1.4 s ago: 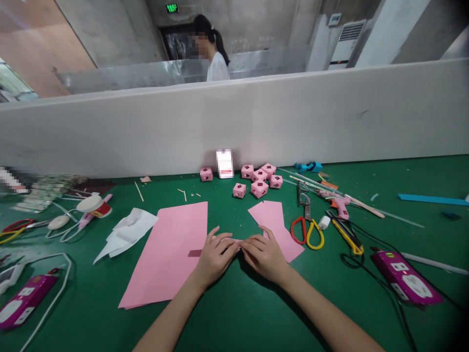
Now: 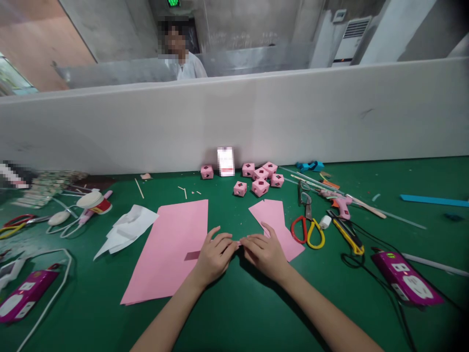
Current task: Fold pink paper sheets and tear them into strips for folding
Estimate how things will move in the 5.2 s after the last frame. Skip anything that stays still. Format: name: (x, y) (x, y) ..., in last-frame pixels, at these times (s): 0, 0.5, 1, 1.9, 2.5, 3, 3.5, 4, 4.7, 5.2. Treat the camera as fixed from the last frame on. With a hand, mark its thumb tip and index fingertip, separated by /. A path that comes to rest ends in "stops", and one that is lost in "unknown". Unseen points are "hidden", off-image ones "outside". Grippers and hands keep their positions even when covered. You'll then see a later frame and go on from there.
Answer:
pink paper piece, folded and torn to a strip: (236, 243) (232, 240) (235, 245) (234, 238) (234, 237) (229, 236) (237, 241) (237, 239) (239, 235) (246, 223)
left hand: (234, 247)/(239, 247) (228, 243)/(234, 244) (235, 249)/(241, 249) (226, 241)/(230, 241) (229, 243)/(232, 242) (223, 239)/(228, 239) (230, 245)/(234, 245) (230, 244)/(234, 245) (223, 240)/(226, 241) (210, 230)/(213, 231)
right hand: (245, 246)/(239, 244) (263, 229)/(259, 229) (247, 251)/(242, 251) (251, 245)/(251, 247) (250, 244)/(248, 245) (256, 240)/(253, 235) (253, 242)/(250, 243) (251, 242)/(247, 236) (256, 236)/(251, 237) (273, 222)/(268, 222)

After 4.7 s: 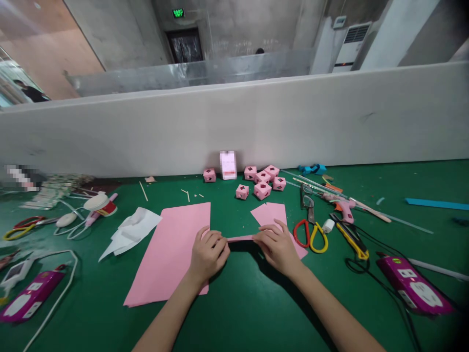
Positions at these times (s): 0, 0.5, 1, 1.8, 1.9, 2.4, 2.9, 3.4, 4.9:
pink paper piece, folded and torn to a strip: (240, 239) (248, 226) (233, 238) (230, 245) (230, 245) (237, 242) (245, 269) (242, 275) (240, 275)
left hand: (225, 243)/(228, 244) (212, 233)/(215, 234) (223, 237)/(217, 217) (235, 245)/(232, 226) (235, 246)/(232, 226) (232, 244)/(231, 226) (232, 240)/(231, 223) (240, 250)/(240, 231) (235, 245)/(239, 228)
right hand: (258, 240)/(253, 240) (274, 226)/(270, 225) (245, 246)/(244, 239) (238, 257)/(231, 242) (239, 256)/(231, 244) (247, 252)/(241, 254) (253, 240)/(256, 239) (255, 227)/(256, 233) (257, 229)/(259, 238)

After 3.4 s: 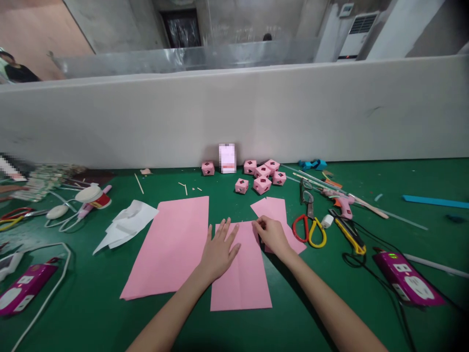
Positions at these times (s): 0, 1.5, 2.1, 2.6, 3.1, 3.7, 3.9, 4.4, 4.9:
pink paper piece, folded and torn to a strip: (241, 268) (239, 268) (244, 259) (244, 260) (243, 245) (242, 244) (239, 238) (241, 234) (249, 232)
left hand: (239, 244)/(239, 225) (235, 239)/(238, 222) (234, 237)/(235, 221) (233, 237)/(235, 221) (235, 240)/(237, 223) (234, 239)/(236, 222) (231, 233)/(233, 221) (228, 232)/(232, 224) (235, 241)/(237, 223)
right hand: (255, 221)/(255, 227) (256, 224)/(259, 232) (256, 227)/(260, 236) (255, 231)/(264, 244) (258, 225)/(262, 234) (257, 227)/(265, 240) (254, 232)/(261, 243) (256, 227)/(263, 236) (260, 230)/(263, 237)

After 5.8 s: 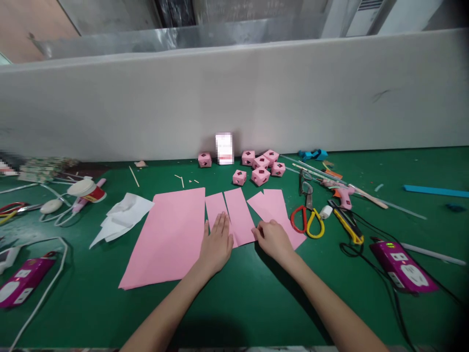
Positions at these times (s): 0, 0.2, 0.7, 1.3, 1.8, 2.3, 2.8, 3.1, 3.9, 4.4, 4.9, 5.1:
pink paper piece, folded and torn to a strip: (239, 217) (240, 217) (243, 218) (244, 210) (241, 216) (235, 219) (250, 211) (250, 212) (246, 216) (248, 217) stops
pink paper strip: (216, 209) (216, 209) (217, 210) (220, 208) (217, 211) (233, 217) (249, 211) (249, 212) hidden hidden hidden hidden
pink paper strip: (278, 218) (278, 218) (278, 218) (278, 218) (278, 218) (278, 218) (278, 218) (278, 218) (280, 221) (277, 236) (288, 250) (290, 249)
pink paper strip: (274, 201) (274, 201) (274, 201) (274, 201) (274, 201) (274, 201) (274, 201) (274, 201) (264, 201) (261, 203) (245, 248) (244, 251)
left hand: (229, 234)/(230, 215) (230, 234)/(230, 215) (231, 234)/(230, 215) (238, 243)/(236, 217) (225, 225)/(216, 207) (241, 241)/(236, 217) (236, 234)/(239, 216) (238, 237)/(244, 222) (240, 241)/(246, 231) (239, 237)/(244, 229) (230, 223)/(235, 215) (231, 223)/(238, 216)
right hand: (255, 228)/(259, 236) (255, 228)/(258, 235) (257, 229)/(258, 235) (261, 222)/(260, 214) (251, 231)/(253, 216) (245, 235)/(245, 216) (261, 219)/(267, 201) (265, 223)/(278, 205) (252, 232)/(258, 206) (269, 215)/(276, 203) (259, 227)/(260, 214) (251, 232)/(258, 211)

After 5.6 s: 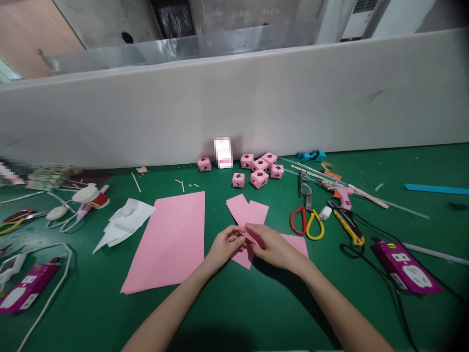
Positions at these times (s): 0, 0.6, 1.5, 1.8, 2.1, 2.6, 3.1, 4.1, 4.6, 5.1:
pink paper piece, folded and torn to a strip: (242, 213) (239, 205) (267, 221) (284, 216) (269, 225) (245, 222) (243, 227) (241, 231) (241, 213) (240, 203)
pink paper strip: (287, 245) (253, 222) (271, 228) (281, 224) (267, 228) (245, 222) (244, 227) (241, 232) (241, 213) (239, 203)
pink paper strip: (248, 238) (248, 238) (247, 233) (248, 226) (243, 227) (238, 211) hidden hidden hidden hidden
left hand: (246, 237)/(245, 233) (215, 214)/(214, 217) (247, 254)/(248, 228) (243, 249)/(239, 220) (243, 244)/(230, 215) (232, 231)/(210, 208) (224, 227)/(218, 209) (217, 230)/(214, 212) (210, 221)/(206, 207) (209, 220)/(201, 203)
right hand: (252, 245)/(241, 227) (260, 224)/(252, 223) (276, 222)/(277, 217) (285, 214)/(288, 211) (271, 219)/(275, 212) (267, 230)/(251, 224) (269, 223)/(266, 209) (265, 232)/(258, 217) (258, 214)/(261, 212) (260, 201)/(262, 190)

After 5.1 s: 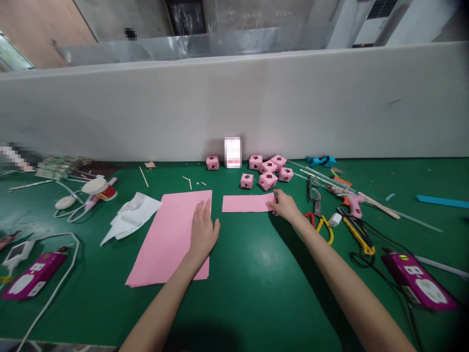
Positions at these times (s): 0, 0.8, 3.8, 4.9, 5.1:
pink paper piece, folded and torn to a strip: (248, 203) (267, 202) stops
pink paper strip: (248, 203) (267, 202) stops
large pink paper sheet: (172, 238) (173, 239) (258, 225) (237, 239) (237, 240)
left hand: (218, 219)/(211, 201) (214, 223)/(207, 210) (215, 215)/(208, 210) (228, 218)/(227, 209) (235, 225)/(229, 209)
right hand: (269, 203)/(271, 192) (261, 217)/(259, 211) (296, 205)/(277, 208) (240, 267)/(233, 232) (240, 269)/(232, 242)

